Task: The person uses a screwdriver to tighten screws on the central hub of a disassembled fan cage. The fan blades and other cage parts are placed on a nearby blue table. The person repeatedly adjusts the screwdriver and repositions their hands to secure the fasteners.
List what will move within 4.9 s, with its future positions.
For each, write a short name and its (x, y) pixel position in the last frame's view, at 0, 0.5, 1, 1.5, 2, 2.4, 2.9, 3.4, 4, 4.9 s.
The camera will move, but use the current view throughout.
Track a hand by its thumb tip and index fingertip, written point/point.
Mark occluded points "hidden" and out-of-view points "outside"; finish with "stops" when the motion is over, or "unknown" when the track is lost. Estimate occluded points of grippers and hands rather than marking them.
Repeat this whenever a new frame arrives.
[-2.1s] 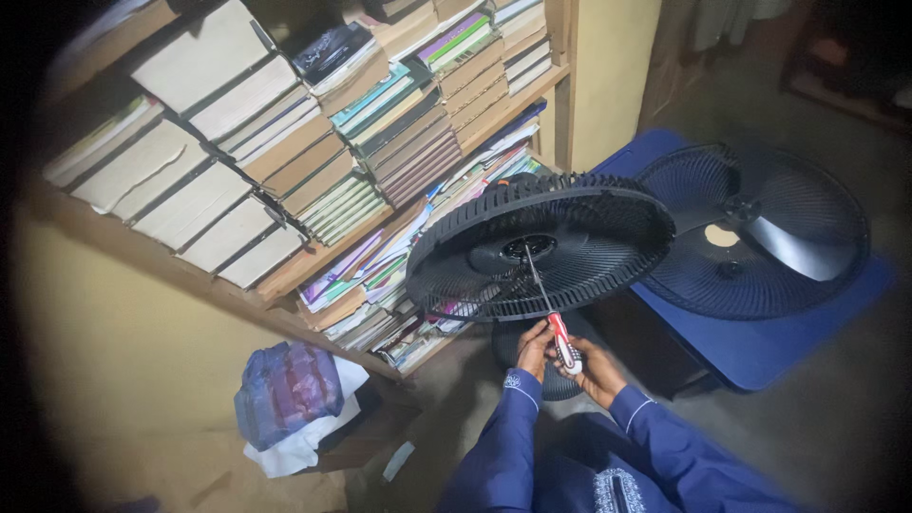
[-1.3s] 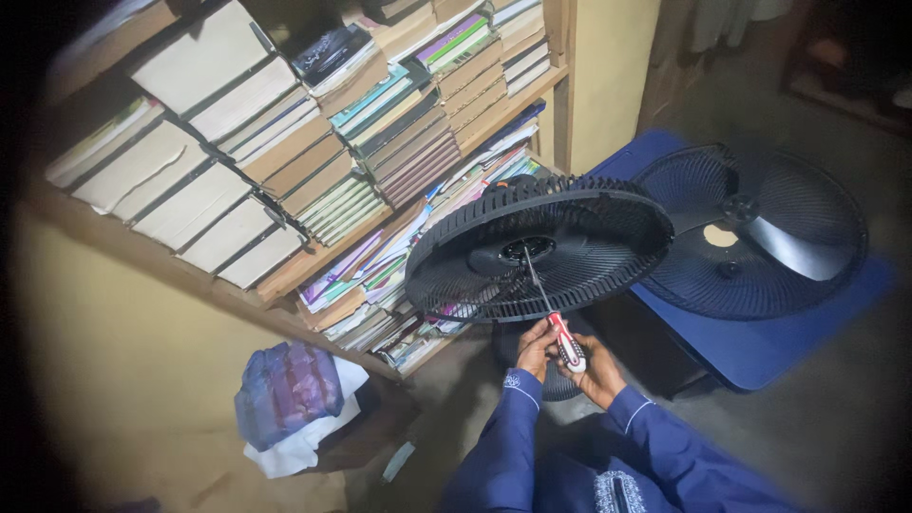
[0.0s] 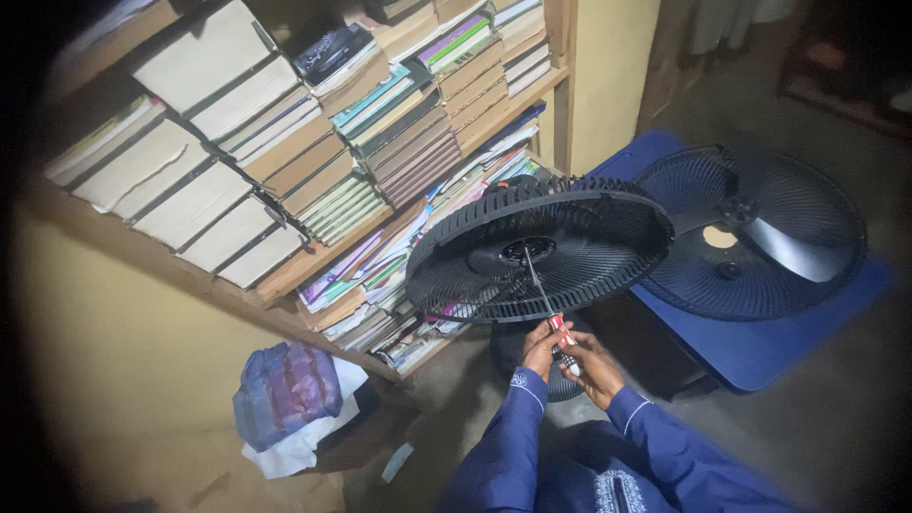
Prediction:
left hand: (563, 328)/(564, 316) (563, 330)/(562, 319) (558, 327)/(560, 319) (556, 323)/(561, 315) (553, 321)/(561, 313) (556, 322)/(561, 313) (561, 327)/(562, 316) (547, 304)/(558, 294) (521, 263)/(533, 261) (521, 257)/(532, 258)
right hand: (569, 346)/(565, 338) (574, 345)/(560, 342) (576, 338)/(558, 338) (570, 340)/(556, 345) (568, 343)/(559, 340) (568, 342)/(556, 341) (568, 338)/(563, 337) (563, 337)/(563, 333) (580, 330)/(571, 340) (569, 342)/(572, 337)

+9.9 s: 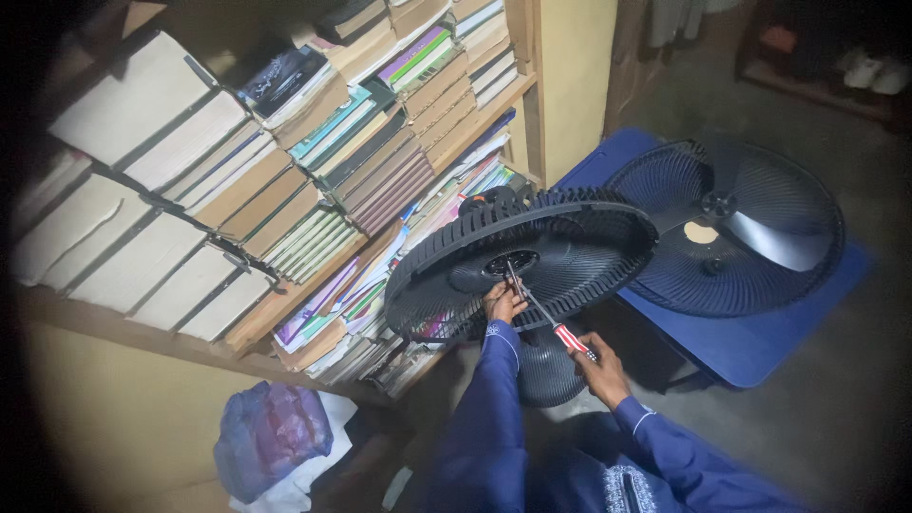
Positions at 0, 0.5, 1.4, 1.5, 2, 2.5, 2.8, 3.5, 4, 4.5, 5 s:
left hand: (518, 274)/(518, 270) (519, 276)/(518, 271) (522, 276)/(519, 269) (522, 276)/(520, 268) (522, 275)/(514, 265) (519, 275)/(511, 264) (505, 271)/(512, 267) stops
right hand: (571, 350)/(576, 350) (575, 346)/(564, 351) (559, 355)/(555, 356) (560, 357)/(554, 356) (560, 353)/(553, 351) (561, 358)/(565, 346) (569, 347)/(558, 347) (566, 348)/(565, 338) (571, 342)/(561, 341) (573, 335)/(562, 339) (565, 343)/(553, 340)

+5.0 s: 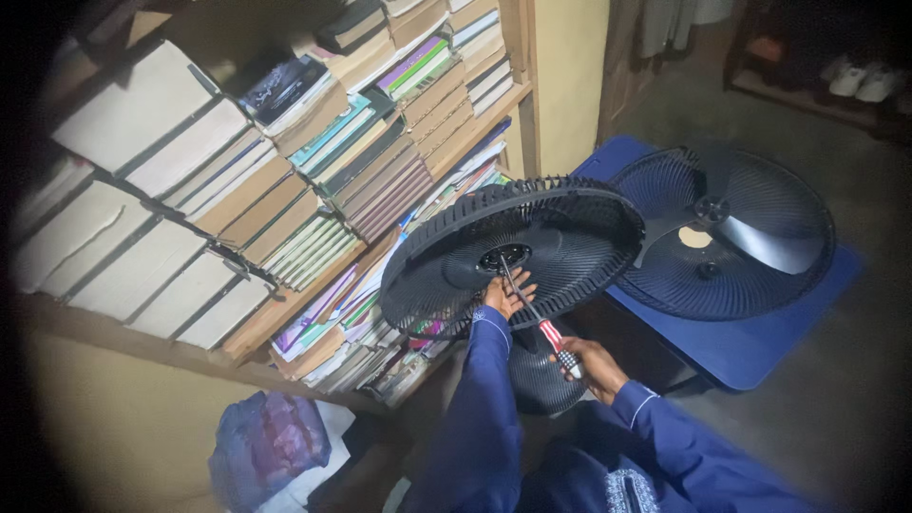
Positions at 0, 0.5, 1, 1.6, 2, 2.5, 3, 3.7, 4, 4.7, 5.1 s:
screwdriver with red and white flag-pattern handle: (544, 325) (553, 329) (562, 333) (562, 334) (564, 332) (564, 332) (566, 332) (569, 332) (569, 331) (572, 328) (587, 316)
left hand: (500, 272)/(524, 265) (505, 270)/(525, 268) (502, 275)/(520, 273) (502, 279)/(517, 278) (501, 284)/(513, 279) (504, 283)/(514, 279) (512, 283)/(521, 279) (511, 277)/(514, 275) (508, 281)/(505, 280) (519, 282)/(510, 282) (517, 288)/(511, 288)
right hand: (564, 345)/(552, 342) (567, 357)/(565, 342) (581, 362)/(577, 347) (581, 362)/(578, 347) (585, 360)/(579, 345) (586, 362)/(579, 346) (588, 361)/(583, 345) (593, 361)/(586, 346) (591, 360)/(585, 347) (595, 355)/(587, 342) (580, 344)/(574, 341)

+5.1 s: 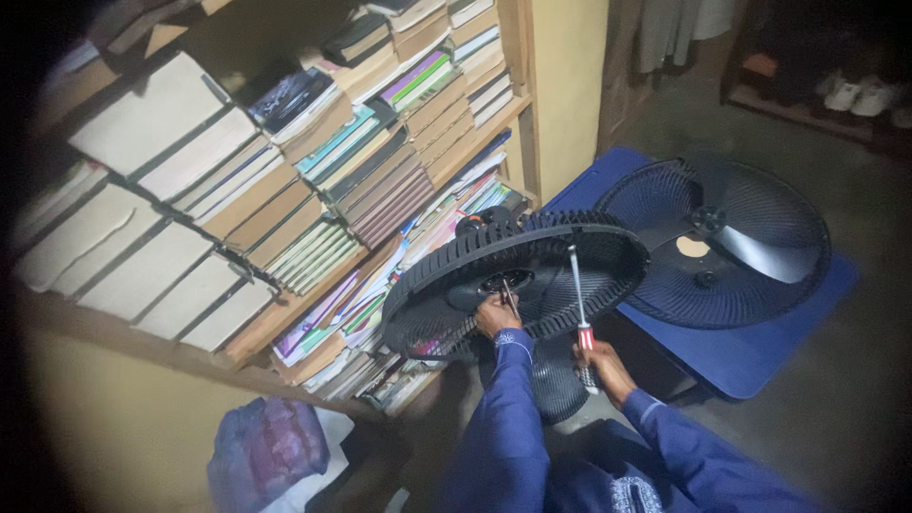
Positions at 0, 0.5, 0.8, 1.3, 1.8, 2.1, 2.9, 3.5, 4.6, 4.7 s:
screwdriver with red and white flag-pattern handle: (584, 326) (589, 306) (584, 310) (592, 286) (595, 281) (592, 283) (594, 293) (582, 300) (593, 304) (594, 305)
left hand: (515, 298)/(508, 298) (535, 309)/(537, 309) (551, 317)/(553, 314) (554, 298)/(558, 296) (550, 292)/(558, 291) (549, 291)/(556, 288) (548, 292)/(569, 296) (549, 293)/(557, 297) (536, 299)/(556, 300) (536, 300)/(556, 298)
right hand: (577, 355)/(571, 352) (558, 320)/(553, 312) (556, 319)/(552, 313) (562, 298)/(561, 297) (571, 296)/(566, 293) (568, 297)/(564, 296) (573, 304)/(574, 303) (564, 314)/(568, 312) (573, 320)/(570, 312) (574, 321)/(571, 312)

